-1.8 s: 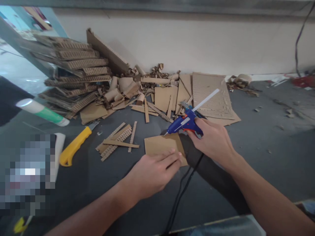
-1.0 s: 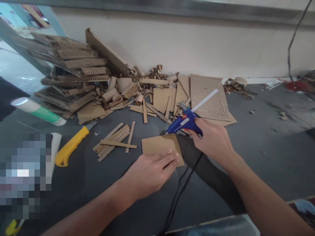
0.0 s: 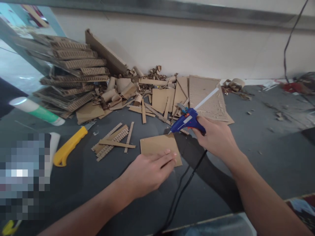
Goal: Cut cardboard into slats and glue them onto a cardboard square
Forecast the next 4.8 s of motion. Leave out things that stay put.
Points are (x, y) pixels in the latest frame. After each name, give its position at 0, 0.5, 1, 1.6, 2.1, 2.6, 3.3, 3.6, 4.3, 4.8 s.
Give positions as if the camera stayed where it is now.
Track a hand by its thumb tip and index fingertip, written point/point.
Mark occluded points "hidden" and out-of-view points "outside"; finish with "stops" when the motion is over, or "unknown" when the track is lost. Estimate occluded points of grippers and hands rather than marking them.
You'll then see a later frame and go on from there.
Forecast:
blue hot glue gun: (188, 121) (189, 121) (190, 120) (196, 111) (185, 118) (182, 121) (179, 125) (176, 127) (172, 130) (175, 127)
narrow cardboard slat: (117, 144) (117, 144) (117, 144) (117, 144) (116, 145) (147, 135) (158, 137) (156, 140) (154, 139) (159, 140)
left hand: (168, 168)/(176, 162) (168, 167)/(176, 162) (169, 168)/(176, 161) (160, 157)/(161, 155) (113, 143)/(115, 145) (145, 140)/(145, 139) (155, 140)/(156, 140) (152, 146)/(149, 137) (149, 148)/(147, 139) (145, 138)/(146, 140)
right hand: (195, 128)/(195, 125) (196, 128)/(197, 125) (198, 128)/(199, 125) (190, 123)/(200, 122) (183, 126)/(186, 126) unknown

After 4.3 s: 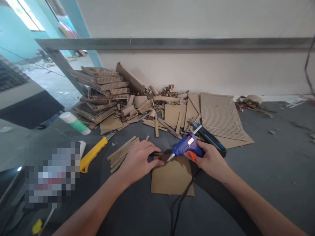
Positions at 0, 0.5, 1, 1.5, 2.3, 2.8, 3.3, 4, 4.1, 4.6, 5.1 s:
blue hot glue gun: (186, 146) (189, 143) (194, 141) (191, 142) (187, 145) (186, 147) (192, 139) (197, 136) (196, 136) (193, 141) (189, 142)
flat cardboard square: (171, 176) (171, 176) (171, 176) (171, 176) (171, 176) (171, 176) (171, 176) (166, 173) (166, 171) (167, 166) (167, 167)
narrow cardboard slat: (168, 154) (173, 155) (173, 155) (173, 156) (173, 156) (173, 157) (175, 148) (172, 150) stops
left hand: (162, 163)/(160, 153) (159, 151)/(160, 153) (159, 151)/(160, 153) (160, 153)/(160, 154) (159, 151)/(159, 153) (158, 153)/(159, 154) (157, 152)/(158, 154) (155, 148)/(154, 152) (152, 146)/(152, 151) (149, 143)/(150, 144) (132, 133)/(133, 135)
right hand: (184, 152)/(187, 153) (185, 152)/(189, 151) (189, 151)/(193, 150) (187, 153)/(190, 149) (186, 154)/(190, 152) (187, 155)/(188, 153) (190, 147)/(197, 149) (191, 144)/(194, 144) (190, 146)/(193, 145) (182, 156)/(190, 153) (183, 158)/(186, 151)

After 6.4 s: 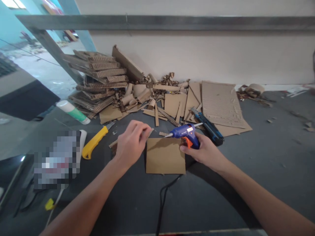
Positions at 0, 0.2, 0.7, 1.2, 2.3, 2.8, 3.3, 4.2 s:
blue hot glue gun: (185, 133) (187, 133) (183, 136) (185, 133) (181, 136) (180, 137) (177, 142) (187, 132)
flat cardboard square: (165, 155) (168, 158) (166, 164) (165, 160) (163, 166) (161, 167) (160, 174) (165, 155)
left hand: (148, 129)/(147, 130) (162, 139)/(160, 140) (158, 138)/(157, 142) (163, 139)/(162, 140) (168, 144)/(165, 146) (162, 138)/(162, 140) (169, 146)/(170, 152) (132, 118)/(132, 114)
right hand: (180, 147)/(183, 141) (179, 146)/(184, 141) (178, 151)/(181, 142) (177, 148)/(182, 141) (174, 151)/(180, 143) (173, 153)/(178, 143) (172, 159)/(174, 145) (180, 148)/(185, 140)

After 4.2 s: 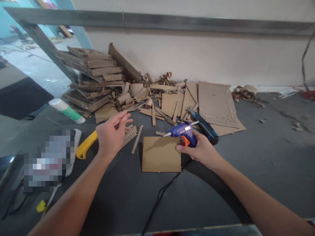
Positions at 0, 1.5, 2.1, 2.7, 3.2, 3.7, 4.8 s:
blue hot glue gun: (183, 132) (184, 128) (204, 123) (215, 124) (179, 135) (177, 136) (180, 135)
flat cardboard square: (161, 154) (167, 158) (168, 162) (174, 160) stops
left hand: (128, 118)/(128, 113) (158, 154)/(156, 144) (184, 185)/(187, 164) (193, 190)/(192, 165) (191, 180)/(194, 164) stops
right hand: (176, 147)/(181, 139) (180, 141)/(185, 132) (202, 130)/(195, 136) (217, 131)/(207, 136) (181, 141)/(188, 141) (180, 141)/(185, 140) (186, 140)/(186, 137)

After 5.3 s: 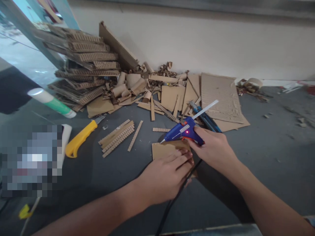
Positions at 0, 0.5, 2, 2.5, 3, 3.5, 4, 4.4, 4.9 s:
blue hot glue gun: (183, 131) (185, 130) (192, 127) (195, 126) (198, 125) (200, 124) (203, 124) (209, 123) (209, 114)
right hand: (191, 137)/(188, 132) (193, 135)/(191, 131) (198, 133)/(199, 129) (199, 132)/(204, 131) (204, 131)/(206, 130) (204, 133)/(209, 129) (210, 131)/(210, 129) (218, 131)/(216, 129) (201, 129)/(215, 125)

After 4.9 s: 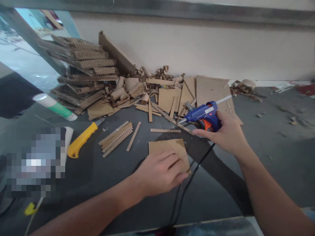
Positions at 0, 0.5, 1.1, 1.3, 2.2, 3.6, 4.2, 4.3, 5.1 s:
blue hot glue gun: (202, 115) (191, 120) (189, 124) (186, 127) (183, 130) (181, 129) (179, 130) (179, 130) (185, 126)
narrow cardboard slat: (165, 130) (165, 131) (166, 135) (166, 139) (166, 142) stops
left hand: (187, 174)/(184, 164) (153, 131)/(155, 129) (152, 134)/(155, 133) (152, 138)/(154, 138) (153, 142)/(155, 142) (154, 150)/(154, 141) (154, 149)/(159, 141) (154, 149)/(159, 141) (153, 145)/(157, 136)
right hand: (195, 129)/(208, 125) (189, 127)/(191, 128) (181, 133)/(186, 126) (180, 138)/(184, 131) (180, 138)/(183, 134) (179, 137)/(183, 135) (178, 138)/(181, 136) (178, 138)/(181, 136) (182, 135)/(185, 132)

